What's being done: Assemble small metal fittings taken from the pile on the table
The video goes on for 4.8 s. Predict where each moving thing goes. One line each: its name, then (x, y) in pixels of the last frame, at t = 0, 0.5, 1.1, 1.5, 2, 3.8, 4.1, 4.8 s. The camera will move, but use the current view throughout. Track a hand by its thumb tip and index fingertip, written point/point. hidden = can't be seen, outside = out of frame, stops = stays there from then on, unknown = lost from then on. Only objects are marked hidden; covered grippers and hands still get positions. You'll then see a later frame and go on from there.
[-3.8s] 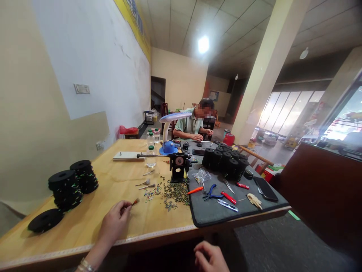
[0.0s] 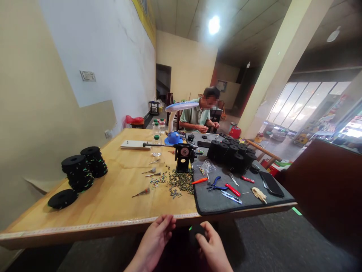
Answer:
black foam spool: (196, 234) (218, 202) (219, 198) stops
orange-brown bunch of small fittings on a stem: (145, 192) (145, 192) (145, 192) (145, 192) (145, 192) (147, 190) (148, 191) (158, 233)
left hand: (173, 217)/(171, 218) (131, 234)/(129, 229) (133, 239)/(134, 245) (159, 246)/(157, 257) (162, 251)/(161, 263) (141, 194)/(145, 193) (144, 195)/(145, 196) (162, 236)/(156, 241)
right hand: (196, 233)/(199, 234) (220, 200)/(220, 199) (205, 205)/(206, 202) (158, 230)/(157, 239) (161, 224)/(163, 230) unknown

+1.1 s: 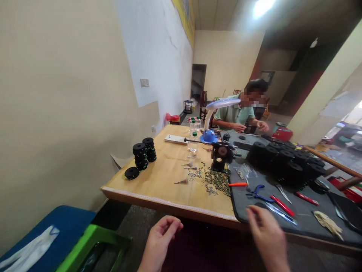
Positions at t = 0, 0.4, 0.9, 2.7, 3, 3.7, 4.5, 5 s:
orange-brown bunch of small fittings on a stem: (184, 182) (184, 182) (184, 182) (186, 181) (187, 183) (198, 224) (201, 236) (199, 235)
left hand: (180, 221)/(179, 226) (199, 236)/(198, 246) (201, 242)/(199, 252) (181, 184)/(184, 184) (184, 185)/(185, 187) (202, 228)/(195, 230) (209, 241)/(201, 243) (208, 239)/(204, 239)
right hand: (248, 213)/(247, 210) (199, 221)/(197, 229) (202, 217)/(203, 223) unknown

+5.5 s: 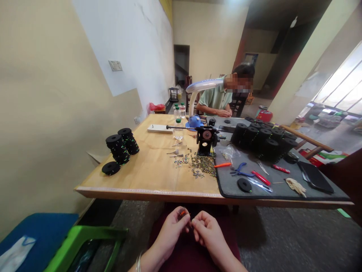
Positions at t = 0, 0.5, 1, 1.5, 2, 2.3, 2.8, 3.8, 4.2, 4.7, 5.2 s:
orange-brown bunch of small fittings on a stem: (183, 214) (184, 214) (187, 216) (185, 217) (182, 214) (179, 212) hidden hidden hidden hidden (173, 169)
left hand: (192, 214)/(189, 216) (192, 216)/(189, 217) (195, 219)/(192, 221) (192, 220)/(191, 221) (191, 213)/(190, 214) (189, 209)/(187, 212) (190, 217)/(189, 215) (190, 211)/(187, 216) (189, 211)/(189, 216) (182, 193)/(181, 195) (169, 174)/(172, 168)
right hand: (191, 217)/(196, 225) (191, 215)/(195, 222) (193, 213)/(196, 219) (195, 210)/(198, 217) (191, 217)/(194, 222) (195, 225)/(197, 227) (196, 219)/(199, 222) (195, 222)/(196, 228) (190, 213)/(188, 207) (195, 209)/(199, 215) (203, 205)/(203, 212)

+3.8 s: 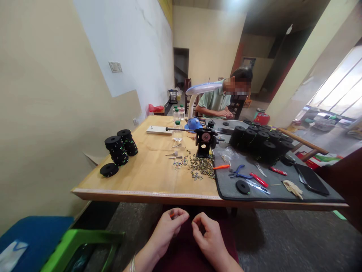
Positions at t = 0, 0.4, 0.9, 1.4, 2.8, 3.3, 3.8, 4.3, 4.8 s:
grey bunch of small fittings on a white stem: (179, 158) (179, 158) (179, 158) (179, 158) (182, 156) (178, 150) (184, 214) (191, 218) (191, 219)
left hand: (189, 213)/(186, 218) (188, 214)/(188, 218) (181, 195)/(180, 197) (168, 176)/(171, 170) (184, 158)/(182, 156) (177, 153)/(178, 154) (187, 213)/(180, 215) (194, 219)/(186, 222) (195, 220)/(187, 224)
right hand: (194, 225)/(194, 230) (188, 216)/(187, 209) (194, 211)/(198, 217) (202, 207)/(202, 214) unknown

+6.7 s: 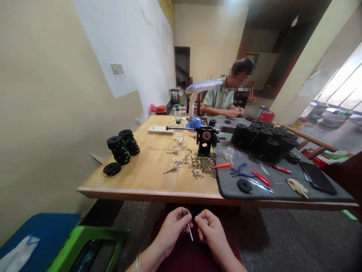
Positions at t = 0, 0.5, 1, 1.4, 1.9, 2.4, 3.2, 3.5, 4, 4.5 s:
grey bunch of small fittings on a white stem: (186, 215) (186, 214) (185, 216) (185, 217) (186, 220) (187, 218) (184, 218) (183, 214) (172, 210) (178, 211)
left hand: (194, 215)/(190, 217) (193, 215)/(189, 217) (191, 215)/(189, 218) (190, 216)/(191, 219) (192, 219)/(193, 222) (196, 220)/(192, 221) (196, 221)/(195, 224) (193, 214)/(192, 216) (184, 210)/(183, 211) (192, 212)/(189, 218)
right hand: (195, 215)/(198, 223) (192, 217)/(197, 227) (193, 217)/(198, 226) (193, 216)/(197, 225) (194, 214)/(195, 219) (199, 210)/(200, 218) (196, 213)/(198, 220) (192, 224)/(197, 228) (198, 220)/(202, 223) (195, 218)/(197, 224)

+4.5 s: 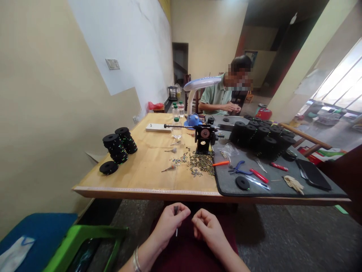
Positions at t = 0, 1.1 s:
left hand: (191, 210)/(188, 216) (160, 176)/(161, 175)
right hand: (194, 216)/(196, 222) (199, 205)/(201, 212)

